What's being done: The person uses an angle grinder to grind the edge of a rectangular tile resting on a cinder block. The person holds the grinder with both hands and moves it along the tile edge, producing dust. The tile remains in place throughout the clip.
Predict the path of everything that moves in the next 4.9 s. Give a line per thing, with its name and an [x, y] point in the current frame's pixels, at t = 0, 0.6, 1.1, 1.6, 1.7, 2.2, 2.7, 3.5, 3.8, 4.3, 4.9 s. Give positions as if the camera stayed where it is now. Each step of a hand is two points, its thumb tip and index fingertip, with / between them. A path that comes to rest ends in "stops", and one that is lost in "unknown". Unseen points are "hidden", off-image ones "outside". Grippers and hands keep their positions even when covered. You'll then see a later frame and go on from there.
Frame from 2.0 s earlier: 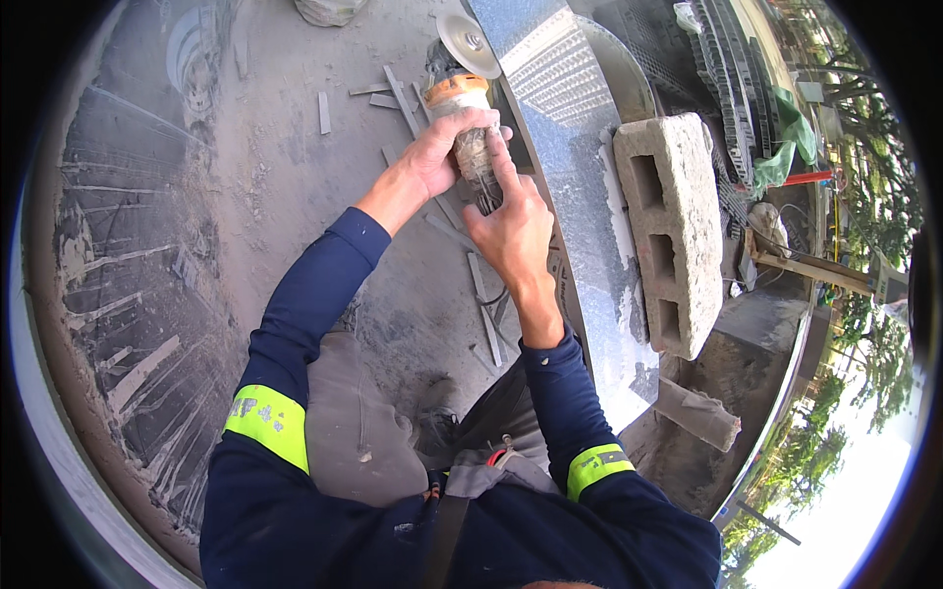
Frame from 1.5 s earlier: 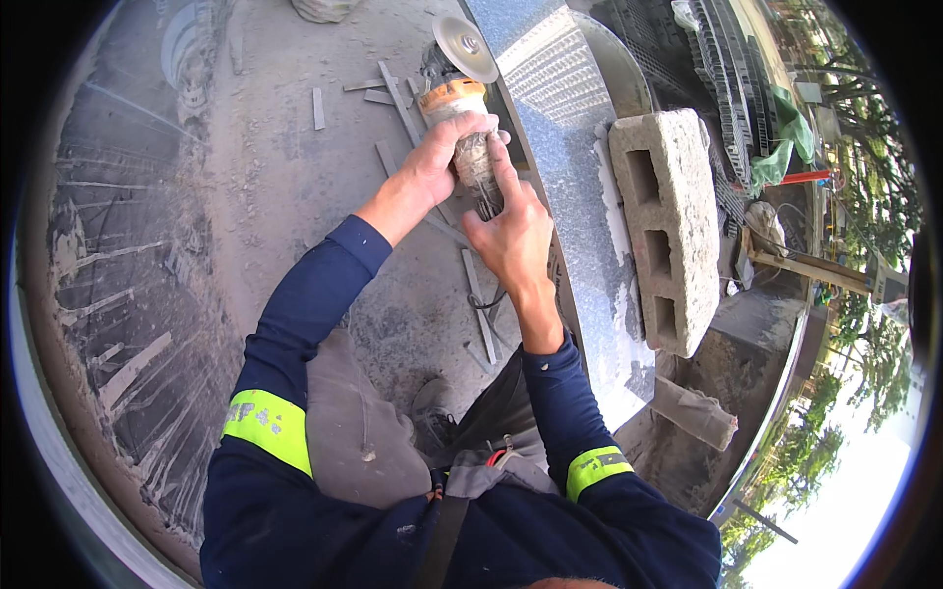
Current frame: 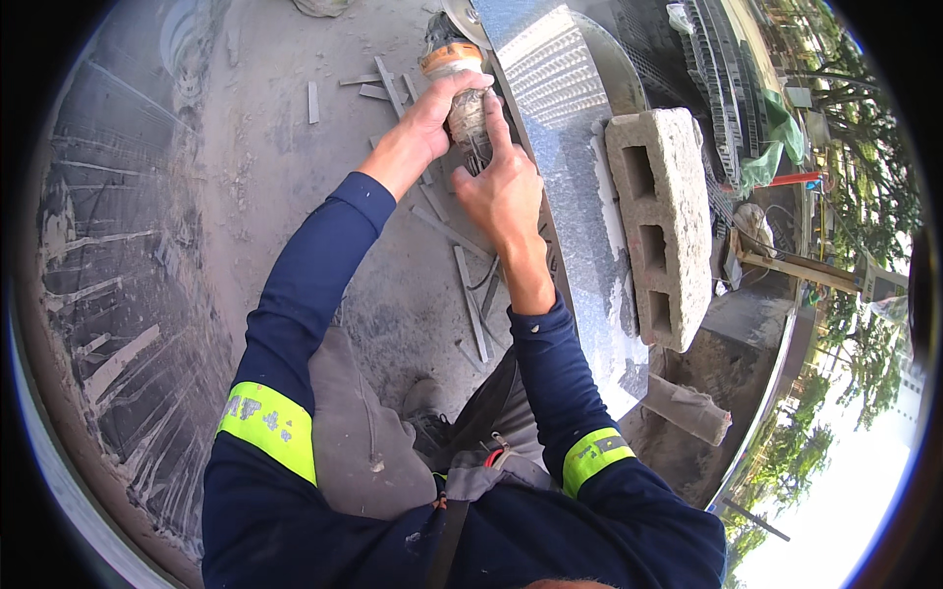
orange and white angle grinder: [458, 80] [460, 84] [465, 125] [459, 85] [458, 78] [464, 123] [461, 84] [473, 126] [452, 100] [457, 112] [461, 83]
left hand: [486, 78]/[485, 79] [486, 87]/[488, 88] [492, 132]/[498, 135] [484, 88]/[486, 89] [484, 82]/[484, 82] [492, 130]/[498, 133] [486, 88]/[488, 91] [494, 133]/[495, 134] [453, 92]/[461, 99] [484, 118]/[487, 122] [492, 91]/[488, 90]
right hand: [469, 174]/[495, 101] [470, 182]/[495, 109] [486, 228]/[508, 154] [473, 184]/[500, 109] [470, 178]/[499, 103] [486, 227]/[510, 152] [471, 183]/[500, 109] [483, 232]/[504, 162] [466, 206]/[488, 131] [468, 216]/[489, 143] [473, 188]/[498, 115]

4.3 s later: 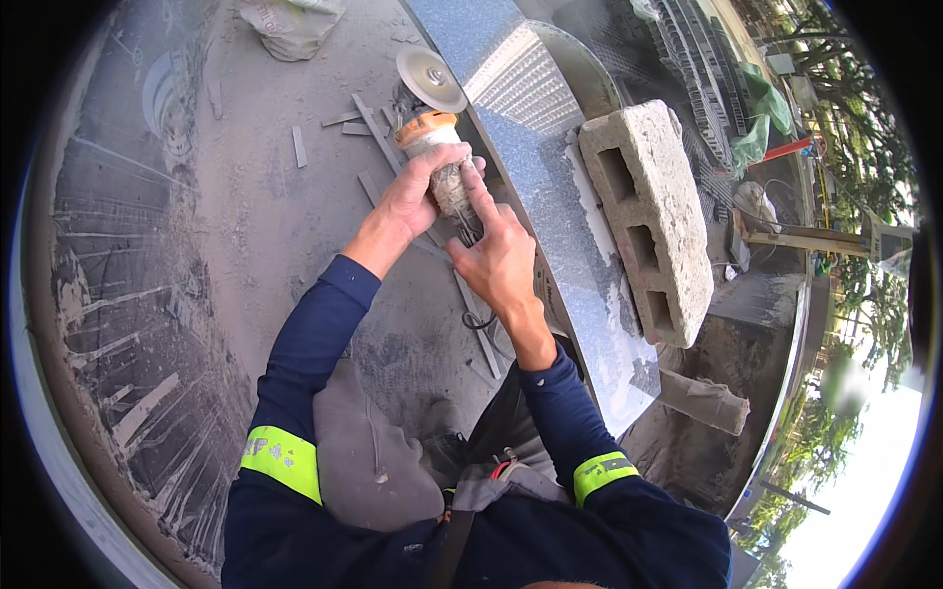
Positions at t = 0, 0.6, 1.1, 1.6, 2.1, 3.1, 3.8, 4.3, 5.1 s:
orange and white angle grinder: [435, 144] [436, 115] [446, 157] [442, 143] [439, 123] [436, 119] [442, 139] [440, 151] [443, 140]
left hand: [461, 147]/[466, 149] [466, 119]/[464, 117] [475, 162]/[477, 162] [474, 147]/[473, 145] [469, 125]/[469, 121] [467, 121]/[464, 120] [469, 141]/[472, 142] [467, 152]/[469, 152] [472, 144]/[477, 144]
right hand: [460, 243]/[469, 171] [461, 216]/[475, 141] [474, 256]/[489, 181] [475, 240]/[484, 167] [466, 222]/[470, 149] [462, 220]/[470, 143] [473, 239]/[482, 164] [468, 249]/[478, 177] [472, 237]/[482, 164]

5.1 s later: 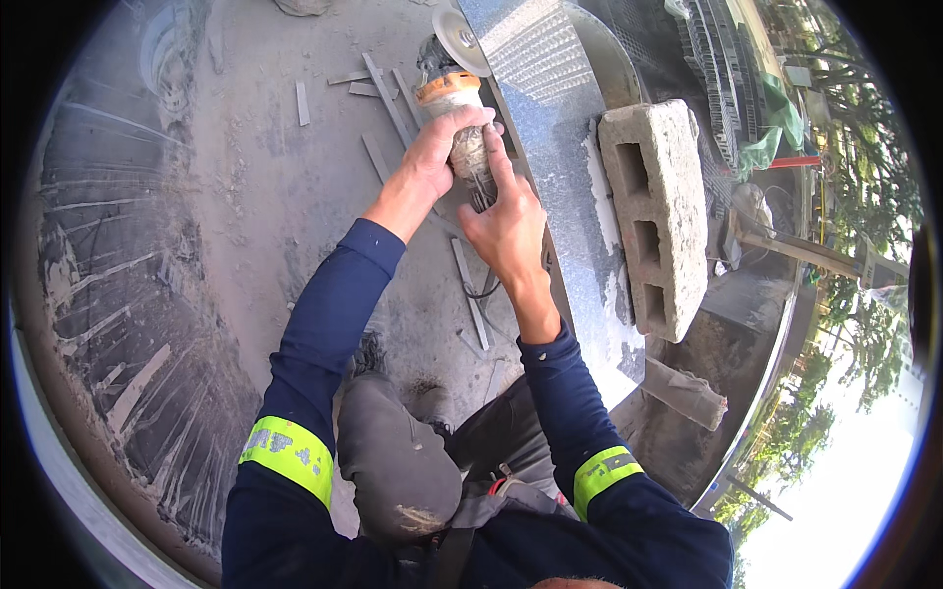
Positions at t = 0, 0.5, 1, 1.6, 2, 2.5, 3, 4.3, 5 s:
orange and white angle grinder: [455, 106] [452, 119] [462, 128] [451, 118] [453, 113] [460, 125] [463, 137] [457, 95] [464, 143]
left hand: [485, 114]/[489, 113] [483, 126]/[484, 124] [493, 135]/[493, 134] [484, 125]/[484, 123] [472, 111]/[473, 112] [489, 133]/[488, 131] [495, 144]/[497, 142] [488, 100]/[486, 97] [495, 153]/[496, 149]
right hand: [475, 207]/[494, 134] [468, 223]/[491, 151] [480, 231]/[505, 159] [473, 226]/[487, 151] [471, 214]/[483, 137] [475, 229]/[496, 157] [484, 239]/[501, 167] [474, 198]/[495, 122] [485, 248]/[507, 176]

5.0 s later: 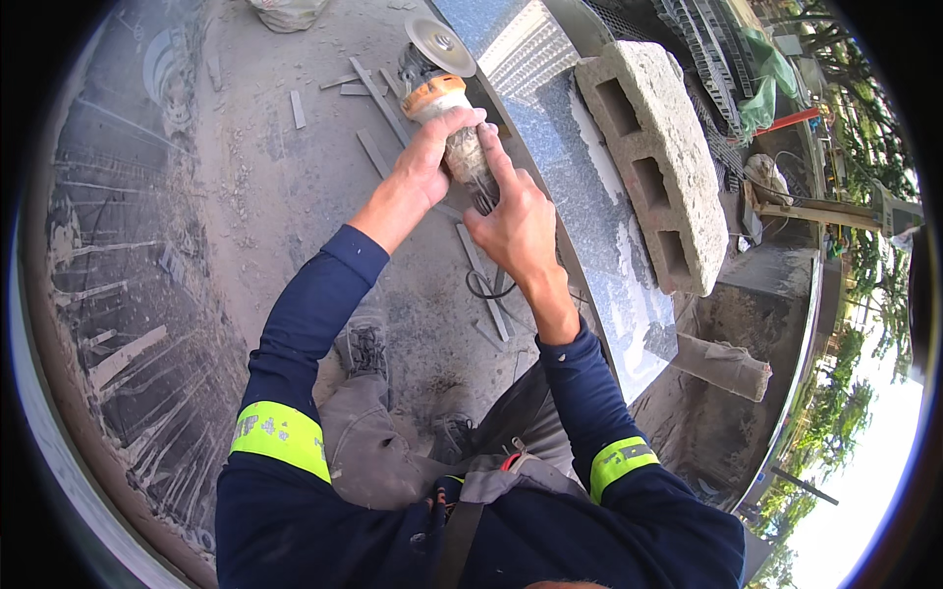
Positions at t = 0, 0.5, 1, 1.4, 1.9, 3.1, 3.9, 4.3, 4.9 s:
orange and white angle grinder: [443, 109] [433, 79] [442, 108] [436, 90] [436, 81] [445, 115] [446, 120] [439, 92] [444, 115]
left hand: [474, 113]/[477, 114] [462, 78]/[465, 81] [466, 110]/[473, 114] [461, 90]/[466, 93] [462, 82]/[464, 83] [471, 117]/[476, 118] [473, 120]/[478, 120] [466, 91]/[468, 92] [474, 116]/[475, 117]
right hand: [480, 212]/[490, 134] [463, 177]/[475, 97] [473, 210]/[483, 132] [470, 191]/[480, 112] [467, 180]/[477, 102] [480, 216]/[493, 137] [477, 218]/[490, 140] [474, 190]/[486, 111] [479, 218]/[480, 141]

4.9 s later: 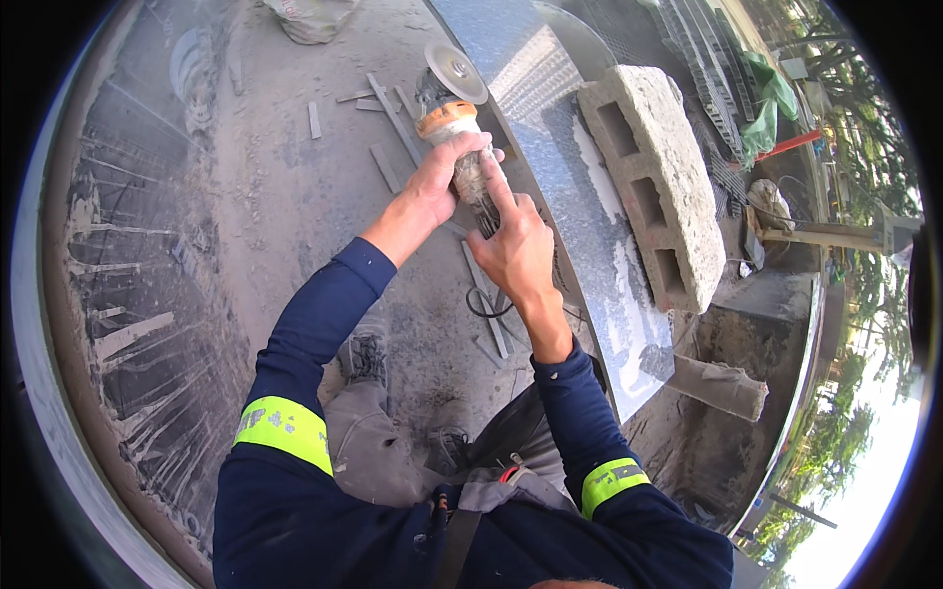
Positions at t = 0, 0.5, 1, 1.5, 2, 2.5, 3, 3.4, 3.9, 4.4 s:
orange and white angle grinder: [454, 133] [450, 104] [454, 126] [451, 115] [454, 115] [456, 129] [463, 145] [453, 110] [462, 145] [454, 112]
left hand: [482, 135]/[483, 136] [477, 106]/[476, 105] [480, 130]/[483, 131] [478, 116]/[477, 118] [479, 118]/[482, 120] [485, 131]/[486, 131] [493, 149]/[495, 150] [484, 111]/[483, 112] [491, 149]/[494, 150] [482, 113]/[480, 114]
right hand: [483, 232]/[486, 159] [476, 200]/[484, 129] [485, 224]/[490, 150] [477, 214]/[484, 139] [483, 215]/[493, 142] [482, 226]/[493, 151] [490, 242]/[501, 167] [480, 204]/[490, 130] [488, 240]/[504, 167] [482, 207]/[493, 134]

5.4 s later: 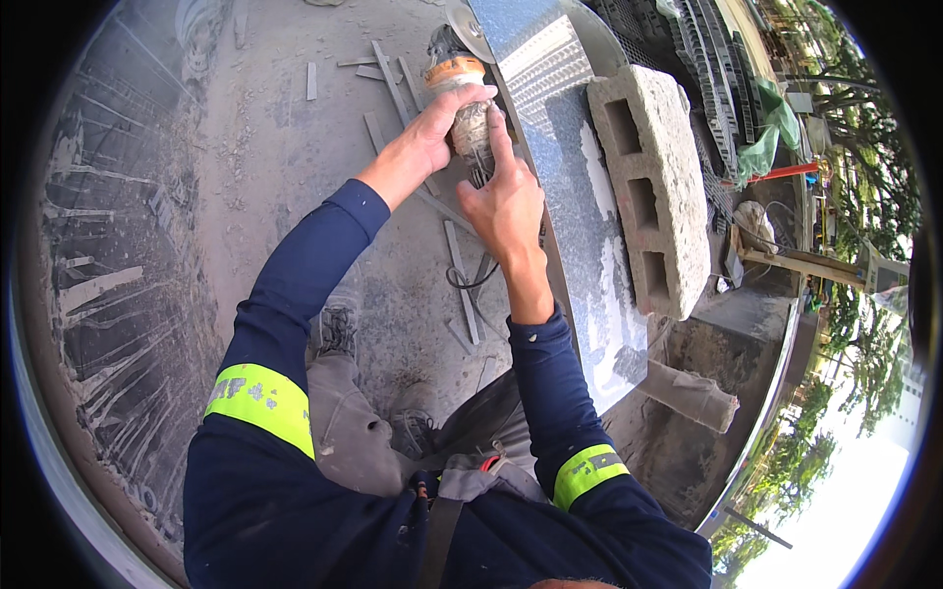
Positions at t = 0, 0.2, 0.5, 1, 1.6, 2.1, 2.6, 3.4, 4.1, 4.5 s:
orange and white angle grinder: [460, 88] [457, 92] [465, 128] [461, 93] [462, 128] [461, 103] [462, 120] [462, 116] [468, 133] [462, 115]
left hand: [490, 92]/[487, 95] [489, 95]/[487, 96] [495, 135]/[496, 135] [490, 98]/[488, 100] [489, 134]/[491, 134] [491, 111]/[489, 111] [488, 125]/[487, 126] [486, 124]/[490, 129] [493, 139]/[494, 139] [492, 123]/[491, 125]

